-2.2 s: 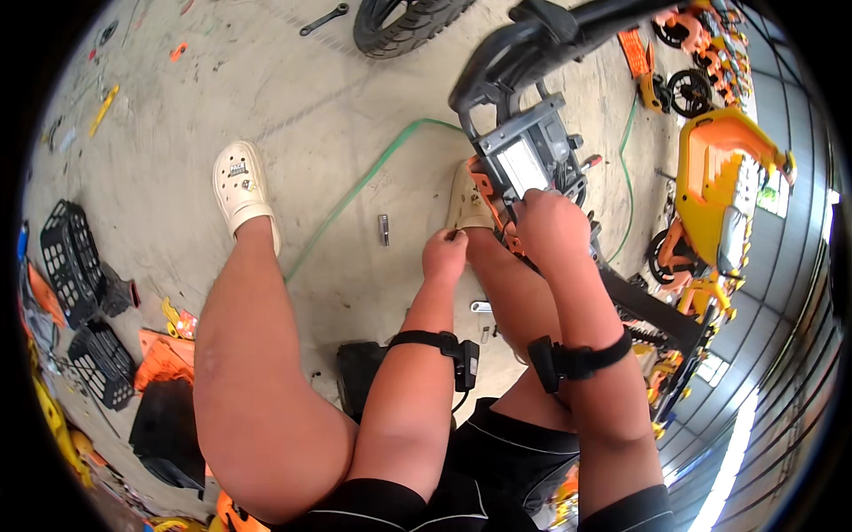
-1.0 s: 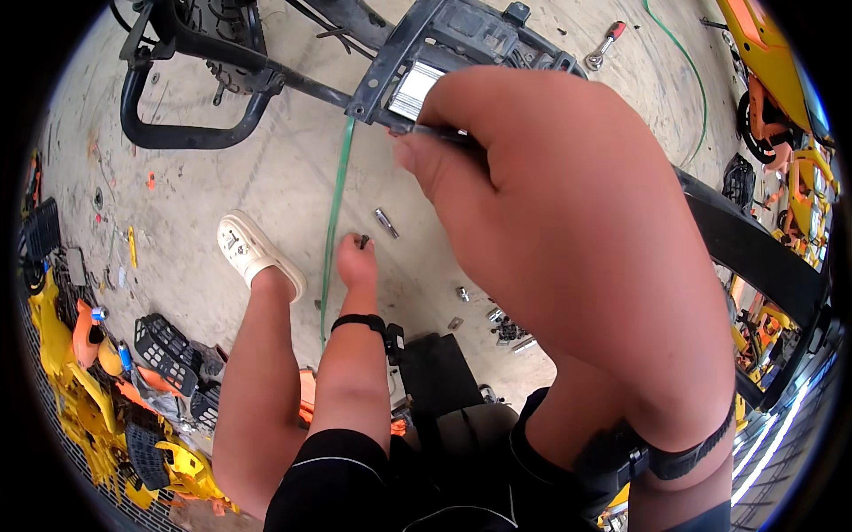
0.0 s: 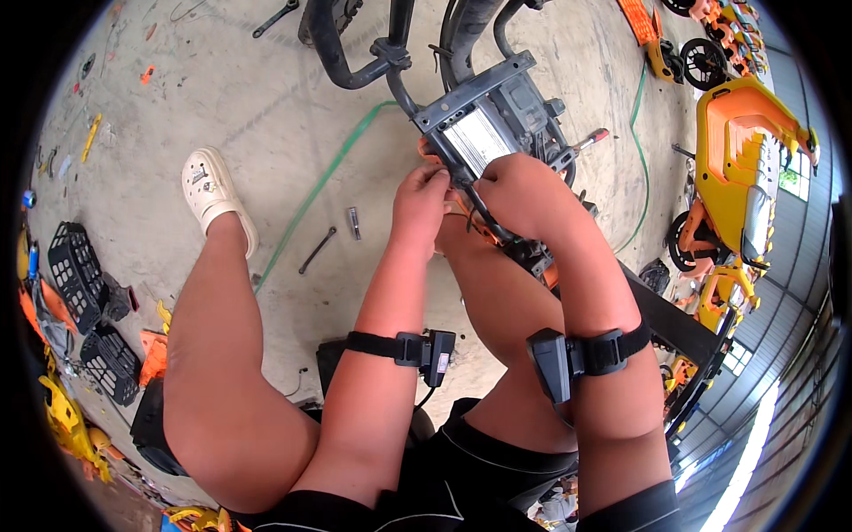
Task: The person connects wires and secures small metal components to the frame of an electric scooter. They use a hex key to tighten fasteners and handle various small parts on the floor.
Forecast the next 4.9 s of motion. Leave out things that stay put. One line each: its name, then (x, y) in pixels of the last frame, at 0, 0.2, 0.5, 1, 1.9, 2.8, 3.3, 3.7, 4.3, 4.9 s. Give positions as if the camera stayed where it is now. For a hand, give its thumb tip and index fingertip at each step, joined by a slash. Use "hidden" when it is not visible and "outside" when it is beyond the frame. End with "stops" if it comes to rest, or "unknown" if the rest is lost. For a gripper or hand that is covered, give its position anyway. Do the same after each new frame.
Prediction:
left hand: (444, 173)/(447, 170) (451, 172)/(454, 170) (457, 174)/(458, 171) (472, 190)/(463, 173) (384, 177)/(436, 164) (457, 193)/(454, 184) (482, 194)/(476, 173) (480, 187)/(476, 169) stops

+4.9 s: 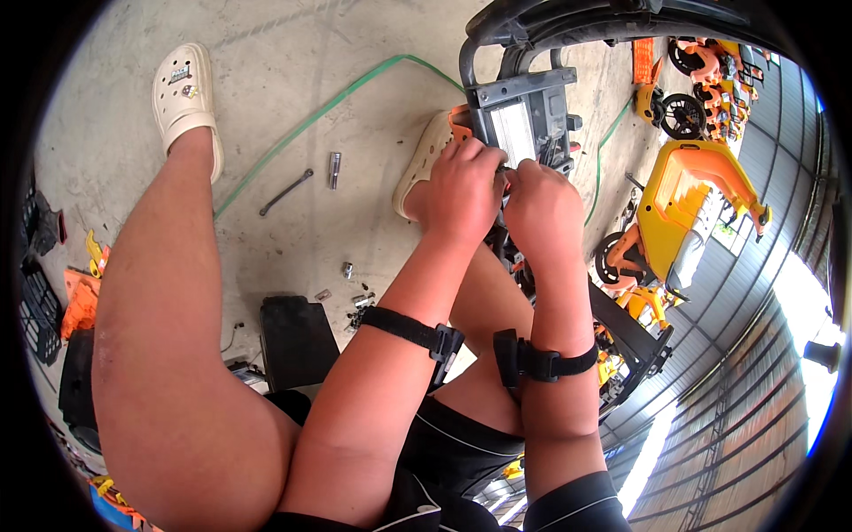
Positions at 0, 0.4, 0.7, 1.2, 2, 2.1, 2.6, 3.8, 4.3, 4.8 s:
left hand: (498, 175)/(504, 160) (496, 174)/(505, 161) (499, 175)/(503, 167) (497, 178)/(503, 163) (488, 169)/(492, 163) (487, 168)/(493, 161) (461, 186)/(462, 158) (535, 280)/(520, 243) (567, 278)/(552, 238) (553, 274)/(548, 231)
right hand: (514, 172)/(524, 185) (519, 172)/(526, 191) (520, 167)/(526, 190) (516, 178)/(522, 188) (506, 174)/(514, 187) (501, 174)/(508, 182) (481, 162)/(479, 162) (489, 177)/(482, 169) (489, 180)/(487, 179) (489, 166)/(491, 173)

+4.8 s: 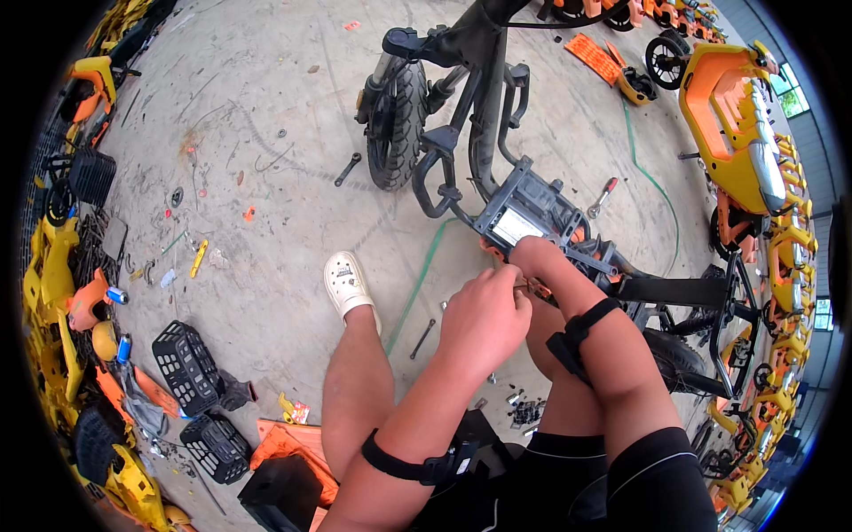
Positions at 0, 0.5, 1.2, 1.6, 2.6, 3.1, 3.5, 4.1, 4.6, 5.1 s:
left hand: (516, 296)/(510, 277) (503, 295)/(500, 273) (463, 264)/(453, 251) (483, 257)/(471, 244) (483, 259)/(474, 249) (493, 265)/(483, 252) (496, 265)/(485, 252) (500, 263)/(489, 253) (507, 261)/(496, 250) (514, 266)/(505, 251)

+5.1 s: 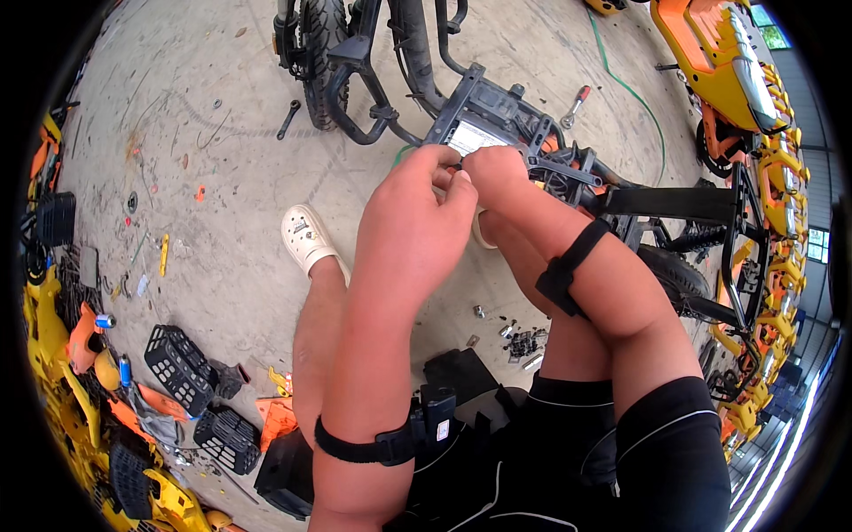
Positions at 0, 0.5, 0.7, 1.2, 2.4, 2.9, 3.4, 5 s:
left hand: (463, 181)/(452, 165) (464, 182)/(455, 171) (466, 181)/(456, 170) (461, 180)/(453, 169) (433, 178)/(424, 167) (435, 180)/(423, 168) (436, 178)/(424, 167) (376, 199)/(370, 185)
right hand: (471, 182)/(482, 180) (479, 179)/(489, 177) (485, 177)/(488, 176) (483, 181)/(485, 178) (489, 176)/(495, 175) (496, 177)/(497, 174) (493, 176)/(493, 173) (485, 174)/(489, 173)

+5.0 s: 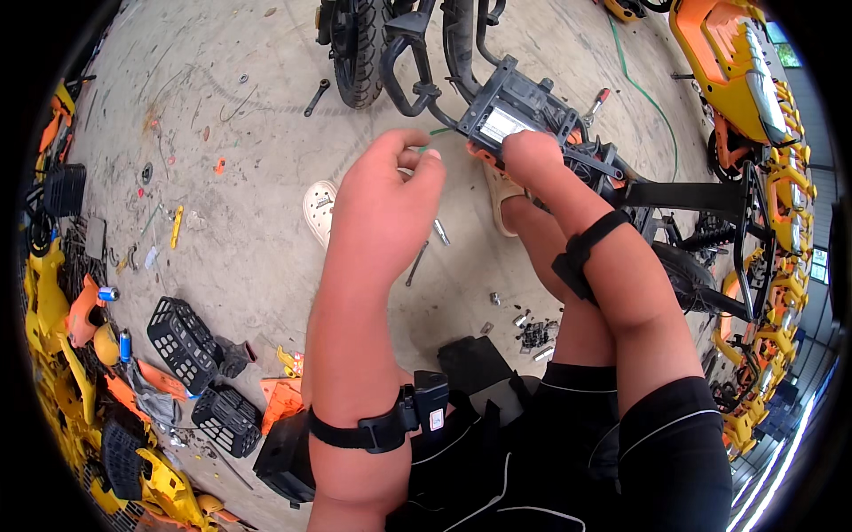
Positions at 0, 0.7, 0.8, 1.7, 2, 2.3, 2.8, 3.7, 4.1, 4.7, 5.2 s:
dark metal bolt: hidden hidden hidden hidden hidden hidden hidden (420, 107) (418, 97) (434, 95) (444, 103)
thin metal hex key: hidden hidden hidden hidden hidden (517, 133) (566, 182) (476, 105) (437, 92) (458, 94) (466, 102)
left hand: (433, 156)/(423, 146) (442, 146)/(432, 137) (442, 145)/(433, 136) (450, 142)/(440, 133) (444, 146)/(435, 136) (462, 153)/(451, 143) (482, 187)/(473, 151) (423, 115)/(420, 100) (402, 95)/(415, 100) (416, 89)/(425, 96) (434, 102)/(440, 96)
right hand: (516, 159)/(519, 158) (516, 159)/(525, 162) (516, 160)/(526, 162) (512, 157)/(517, 158) (515, 155)/(515, 154) (525, 140)/(530, 134) (557, 200)/(551, 174) (457, 110)/(434, 96) (445, 75)/(436, 83) (462, 65)/(446, 80) (471, 65)/(455, 79)

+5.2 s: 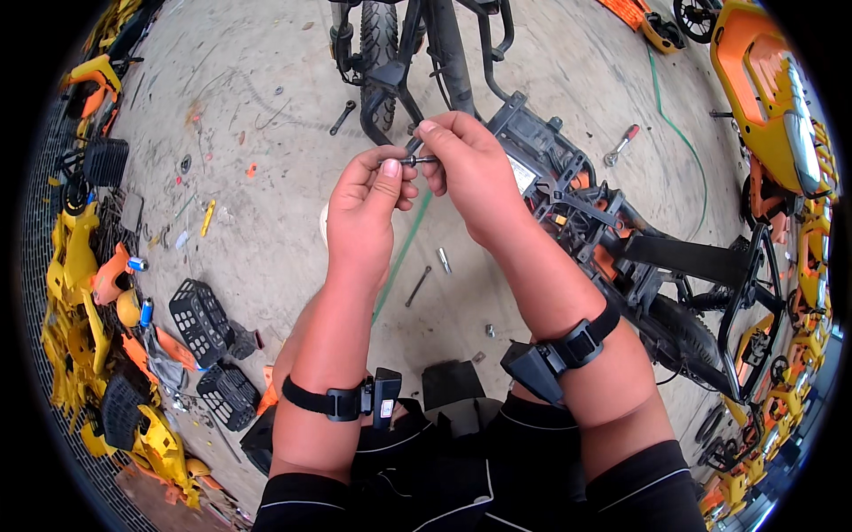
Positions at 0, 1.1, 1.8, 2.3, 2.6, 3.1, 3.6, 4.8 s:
dark metal bolt: (403, 161) (400, 162) (396, 144) (392, 145) (395, 155) (390, 158) (389, 147) (384, 169)
thin metal hex key: (425, 160) (425, 157) (419, 137) (416, 138) (420, 150) (414, 150) (426, 133) (396, 162)
left hand: (391, 162)/(403, 153) (415, 167)/(410, 152) (409, 153)/(404, 136) (406, 153)/(401, 135) (409, 162)/(407, 141) (404, 160)/(405, 151) (375, 146)/(397, 145) (361, 153)/(388, 164)
right hand: (426, 124)/(419, 135) (435, 125)/(433, 127) (428, 109)/(425, 110) (423, 110)/(421, 111) (426, 117)/(424, 118) (422, 139)/(419, 135) (410, 140)/(411, 134) (390, 136)/(416, 177)

